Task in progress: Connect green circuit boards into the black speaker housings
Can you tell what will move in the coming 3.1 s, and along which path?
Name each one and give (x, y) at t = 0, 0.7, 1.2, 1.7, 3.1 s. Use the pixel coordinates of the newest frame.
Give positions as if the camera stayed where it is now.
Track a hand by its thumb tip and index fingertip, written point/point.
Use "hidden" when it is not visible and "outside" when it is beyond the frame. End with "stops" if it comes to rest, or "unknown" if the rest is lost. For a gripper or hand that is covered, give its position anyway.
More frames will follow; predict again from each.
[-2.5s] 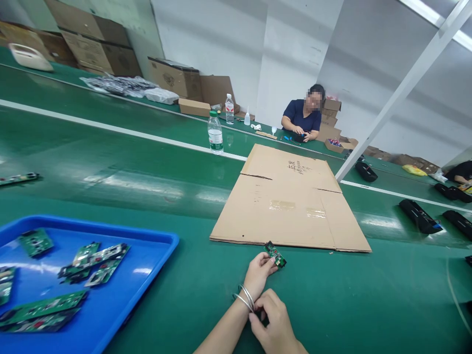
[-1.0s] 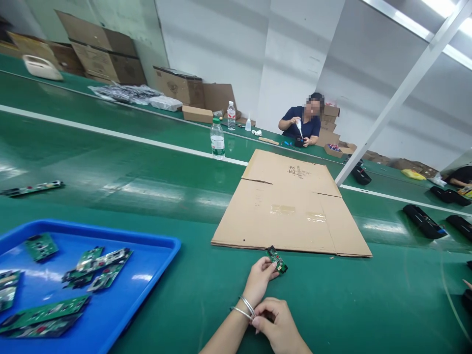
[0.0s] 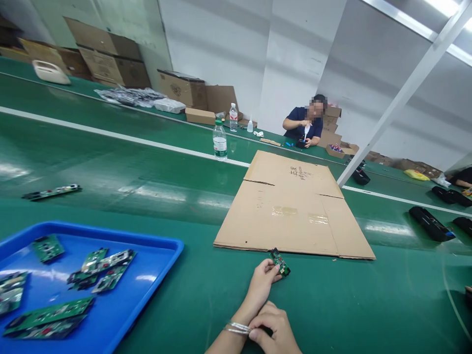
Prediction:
right hand: (250, 332)/(243, 337) (258, 325)/(252, 330) (255, 330)/(250, 333) (261, 318)/(256, 321) (262, 318)/(259, 327)

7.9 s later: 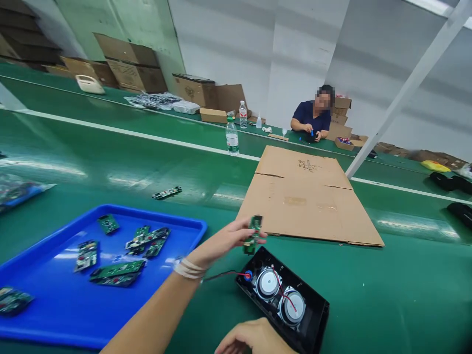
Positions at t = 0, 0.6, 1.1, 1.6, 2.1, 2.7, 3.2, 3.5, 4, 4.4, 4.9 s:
green circuit board: (253, 235) (179, 300) (194, 312) (198, 315) (212, 302) (221, 319) (264, 297) (263, 291) (269, 284) (270, 291) (265, 291)
black speaker housing: (283, 299) (283, 299) (283, 299) (283, 299) (283, 299) (284, 291) (286, 286) stops
left hand: (260, 235)/(262, 233) (183, 290)/(173, 302) (189, 317)/(212, 294) (208, 322)/(212, 297) (219, 318)/(219, 309) (232, 322)/(233, 304) (273, 303)/(272, 292) (273, 298)/(272, 288) (274, 289)/(276, 294) (274, 292)/(284, 295) (270, 291)/(276, 285)
right hand: outside (227, 283)/(219, 288) (225, 296)/(210, 296) (218, 299)/(210, 302) (225, 303)/(217, 300) (304, 284)/(291, 279) (284, 295)/(278, 297) (282, 295)/(274, 303) (281, 292)/(277, 304) (280, 296)/(275, 294) (281, 288)/(278, 281)

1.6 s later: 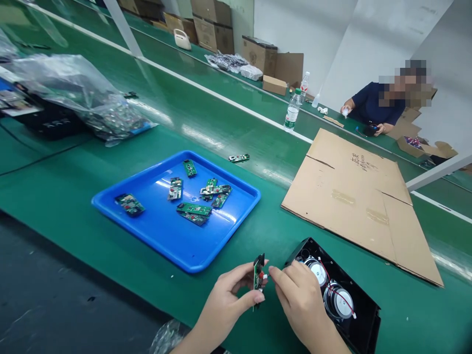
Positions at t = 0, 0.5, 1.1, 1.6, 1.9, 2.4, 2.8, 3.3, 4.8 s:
green circuit board: (258, 280) (269, 274) (276, 293) (315, 291) (312, 283) (317, 279) (316, 286) (312, 283) (316, 281)
left hand: (268, 293)/(268, 268) (274, 292)/(274, 283) (288, 303)/(284, 283) (325, 303)/(322, 290) (322, 296)/(319, 284) (323, 287)/(322, 291) (326, 292)/(334, 298) (322, 288)/(326, 284) (323, 283)/(317, 290)
right hand: (277, 276)/(267, 273) (281, 281)/(272, 273) (356, 297)/(341, 285) (327, 296)/(322, 295) (325, 294)/(318, 298) (328, 292)/(319, 299) (323, 294)/(317, 289) (326, 287)/(321, 277) (331, 290)/(320, 295)

